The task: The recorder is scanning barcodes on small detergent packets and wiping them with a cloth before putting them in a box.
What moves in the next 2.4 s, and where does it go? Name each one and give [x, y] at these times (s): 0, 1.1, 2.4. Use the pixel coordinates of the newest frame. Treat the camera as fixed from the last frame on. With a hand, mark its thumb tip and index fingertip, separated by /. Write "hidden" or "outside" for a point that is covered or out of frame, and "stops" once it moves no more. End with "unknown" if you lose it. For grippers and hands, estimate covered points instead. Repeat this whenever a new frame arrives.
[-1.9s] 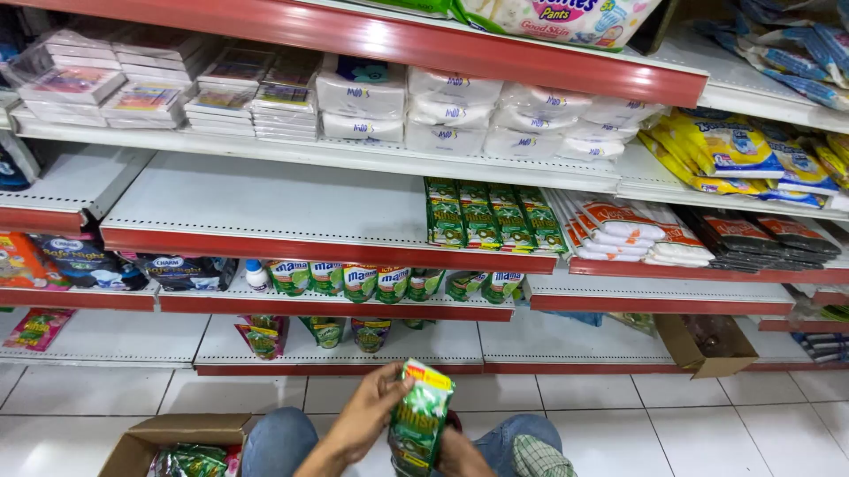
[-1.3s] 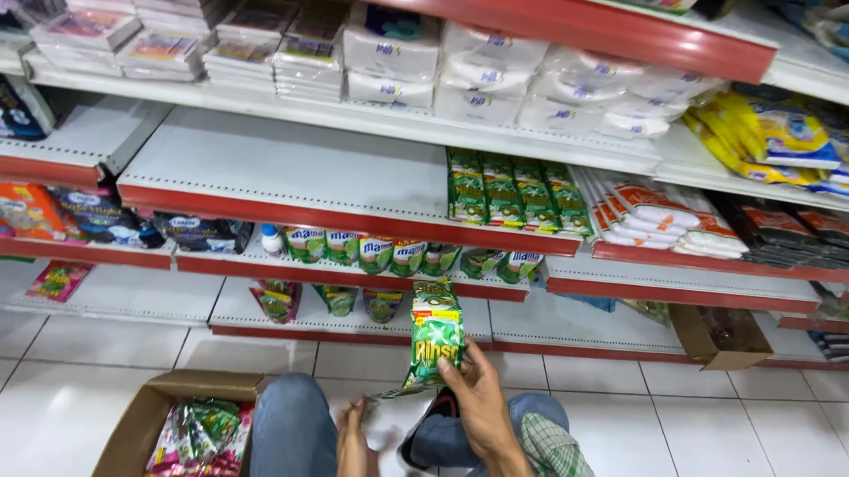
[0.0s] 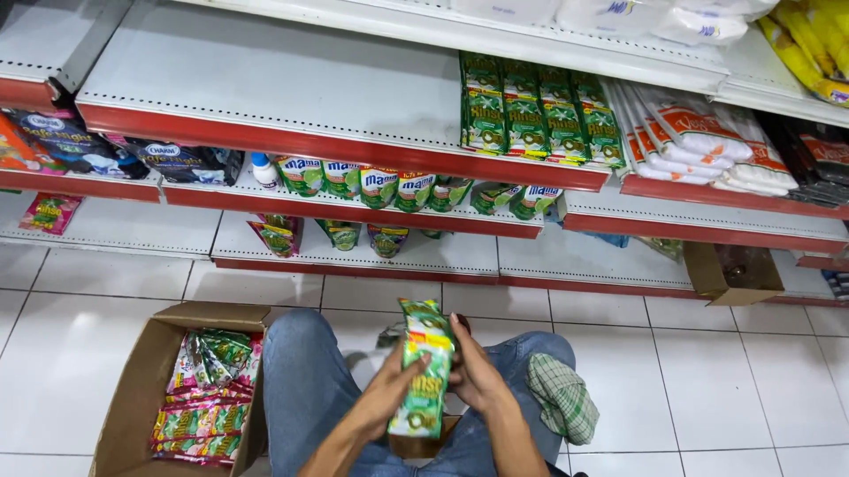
green Rinso sachet strip: [423, 372] [442, 315] [536, 306]
left hand: [424, 354]/[429, 334] [436, 317]/[438, 290] [476, 352]/[478, 327]
right hand: [460, 329]/[437, 335] [449, 315]/[466, 293] [557, 307]/[550, 282]

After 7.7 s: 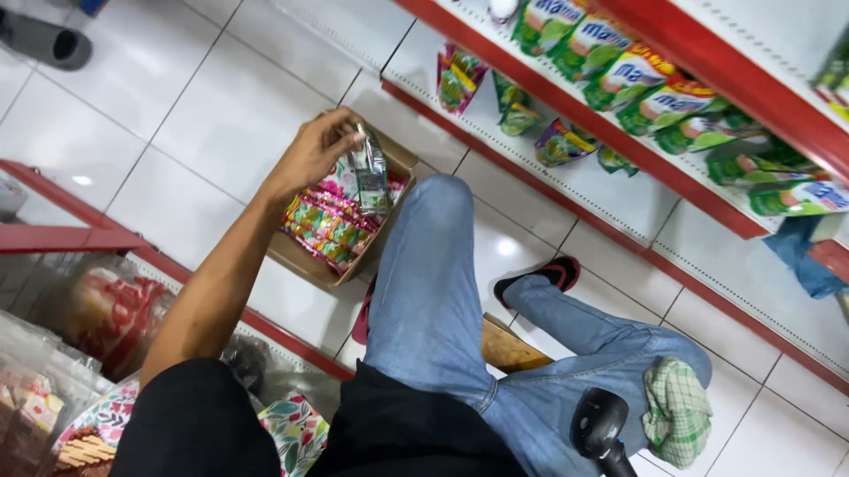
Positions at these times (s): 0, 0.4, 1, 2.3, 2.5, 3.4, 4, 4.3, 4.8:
green Rinso sachet strip: [367, 172] [485, 111] [707, 230] [721, 315] [723, 285] [686, 315] [640, 350] [640, 345] [620, 320]
green checkered cloth: [677, 411] [677, 411] [677, 411] [677, 411] [677, 411] [760, 359] [663, 274] [653, 262] [632, 271]
left hand: [364, 139]/[362, 132] [509, 40]/[504, 32] outside [730, 265]/[749, 323] [749, 249]/[770, 258] [688, 281]/[723, 247] [645, 281]/[697, 292] [637, 290]/[678, 290] [625, 267]/[657, 275]

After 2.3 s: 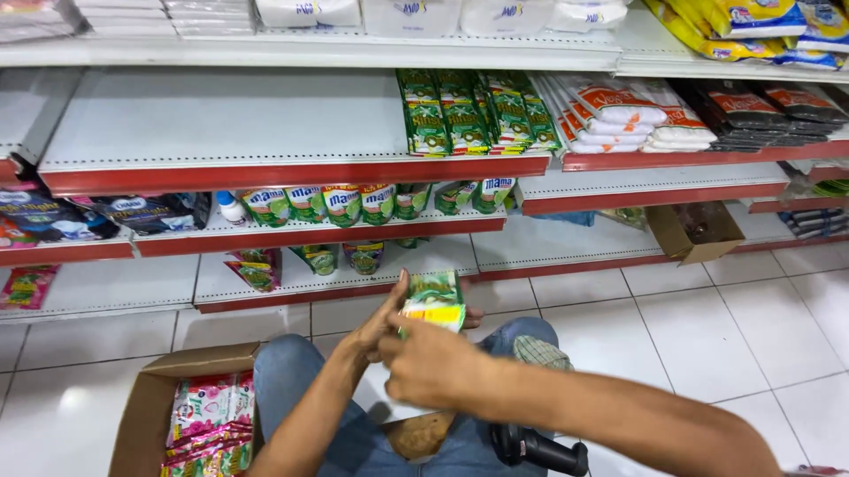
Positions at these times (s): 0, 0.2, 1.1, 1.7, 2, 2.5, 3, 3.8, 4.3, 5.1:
green Rinso sachet strip: [434, 302] [408, 288] [408, 318] [412, 358] [412, 355] [401, 347] [373, 294] [392, 309] [394, 314] [388, 302]
green checkered cloth: [541, 354] [541, 354] [506, 304] [422, 296] [414, 293] [408, 308] [427, 394] [441, 286] [411, 311] [433, 355]
left hand: [410, 274]/[461, 293] [393, 264]/[425, 256] [383, 301]/[401, 267] [375, 316]/[417, 299] [377, 324]/[410, 304] [372, 314]/[404, 303] [332, 265]/[380, 247] [332, 299]/[391, 282] [329, 296]/[392, 286] [314, 278]/[385, 269]
right hand: [418, 388]/[420, 384] [415, 409]/[401, 402] [515, 299]/[539, 259] [406, 325]/[418, 289] [410, 322]/[414, 288] [399, 324]/[407, 289] [414, 383]/[422, 327] [414, 295]/[427, 263] [404, 325]/[385, 297] [430, 372]/[415, 340]

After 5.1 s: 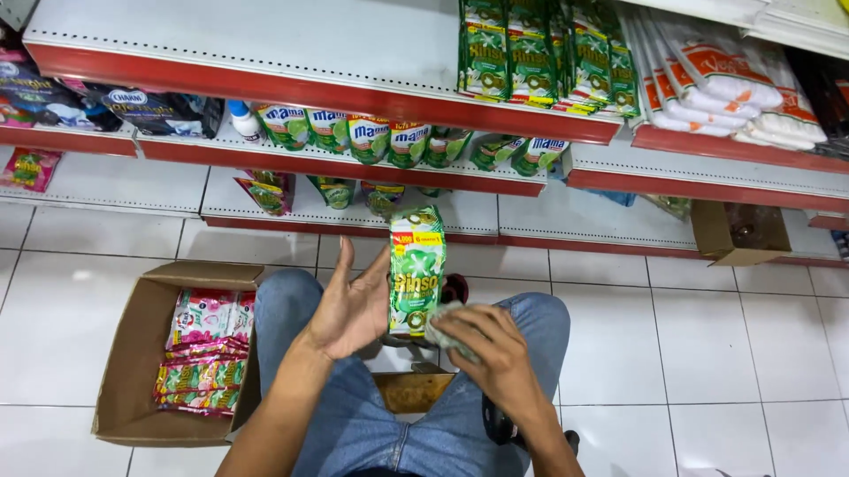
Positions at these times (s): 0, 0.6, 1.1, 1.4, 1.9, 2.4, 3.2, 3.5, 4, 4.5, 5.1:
green Rinso sachet strip: [417, 278] [423, 297] [423, 326] [403, 284] [418, 291] [406, 287] [416, 324] [406, 278] [426, 282] [410, 287] [421, 299]
green checkered cloth: [450, 329] [457, 343] [427, 275] [403, 306] [417, 311] [457, 364] [433, 275] [396, 330] [409, 326] [454, 358] [446, 338]
left hand: [340, 241]/[418, 238] [354, 269]/[422, 275] [350, 272]/[426, 270] [325, 264]/[403, 257] [336, 266]/[416, 265] [316, 244]/[404, 237] [347, 272]/[423, 272] [333, 267]/[407, 264] [350, 272]/[420, 273] [331, 253]/[418, 247] [343, 275]/[425, 278]
right hand: [449, 355]/[440, 321] [450, 345]/[447, 313] [422, 310]/[413, 279] [416, 331]/[392, 307] [424, 337]/[406, 309] [449, 382]/[454, 317] [423, 302]/[424, 263] [408, 353]/[385, 326] [421, 358]/[398, 325] [439, 375]/[453, 324] [439, 342]/[447, 288]

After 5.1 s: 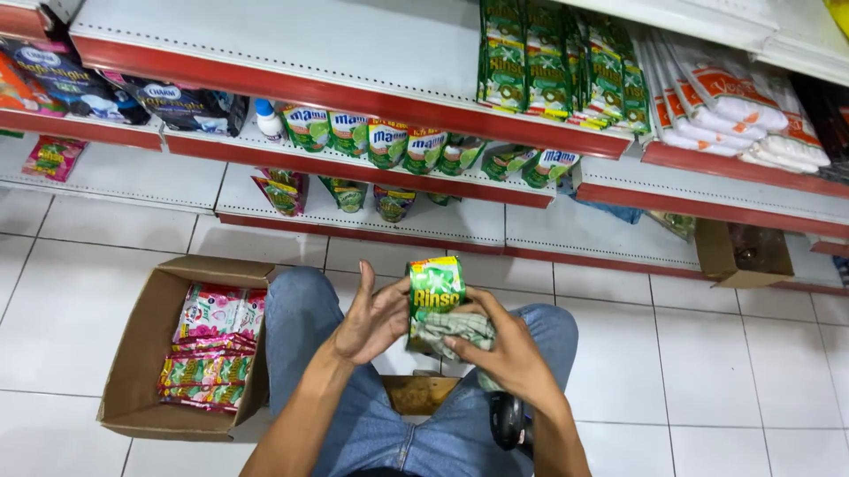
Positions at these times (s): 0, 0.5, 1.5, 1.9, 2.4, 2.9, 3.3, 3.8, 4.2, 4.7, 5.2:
green Rinso sachet strip: [435, 294] [433, 286] [420, 290] [433, 300] [429, 313] [428, 312] [413, 282] [427, 302] [428, 322] [420, 317] [409, 298]
green checkered cloth: [458, 334] [430, 301] [447, 357] [459, 329] [425, 313] [460, 292] [459, 365] [449, 337] [459, 280] [438, 282] [452, 356]
left hand: [361, 266]/[440, 274] [354, 263]/[434, 278] [334, 242]/[423, 252] [349, 271]/[431, 276] [352, 272]/[426, 267] [349, 272]/[424, 266] [333, 252]/[408, 240] [377, 276]/[433, 291] [370, 278]/[435, 290] [368, 274]/[422, 278] [390, 276]/[403, 268]
right hand: [451, 337]/[462, 285] [427, 330]/[421, 297] [439, 365]/[439, 326] [451, 334]/[461, 291] [431, 340]/[418, 304] [457, 311]/[450, 274] [453, 377]/[451, 318] [438, 337]/[447, 315] [446, 303]/[460, 260] [434, 314]/[429, 278] [443, 377]/[437, 317]

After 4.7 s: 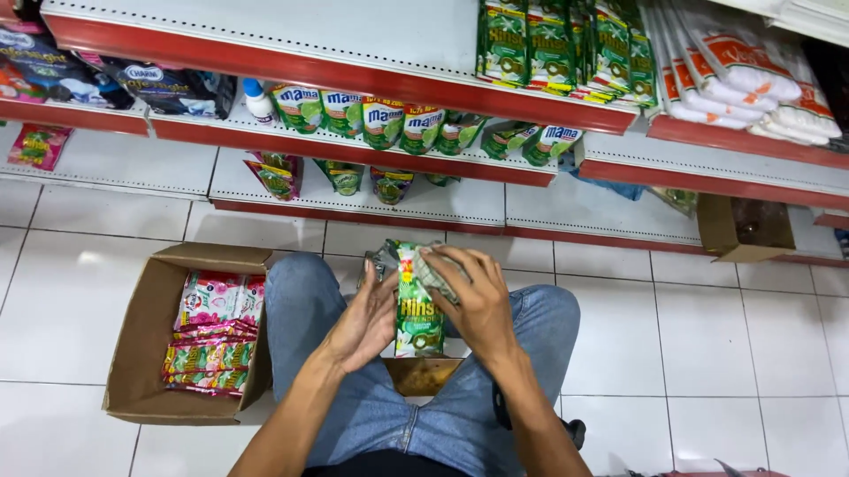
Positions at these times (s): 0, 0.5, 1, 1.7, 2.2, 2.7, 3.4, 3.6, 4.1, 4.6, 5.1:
green Rinso sachet strip: [418, 305] [406, 286] [445, 270] [475, 265] [455, 255] [435, 278] [422, 256] [412, 239] [424, 252] [425, 234] [435, 280]
green checkered cloth: [435, 269] [451, 343] [502, 285] [503, 288] [461, 278] [474, 248] [441, 267] [406, 294] [439, 277] [453, 343] [489, 267]
left hand: [364, 262]/[419, 265] [386, 264]/[399, 255] [375, 276]/[379, 269] [454, 284]/[476, 240] [439, 265]/[455, 246] [419, 269]/[445, 260] [399, 241]/[421, 222] [387, 231]/[412, 211] [404, 241]/[429, 227] [387, 211]/[424, 206] [377, 247]/[445, 255]
right hand: [432, 301]/[427, 265] [442, 365]/[435, 305] [490, 281]/[488, 255] [489, 285]/[485, 257] [466, 285]/[476, 254] [462, 272]/[465, 240] [431, 289]/[429, 250] [409, 319]/[396, 280] [435, 294]/[425, 262] [439, 326]/[439, 304] [484, 260]/[512, 219]

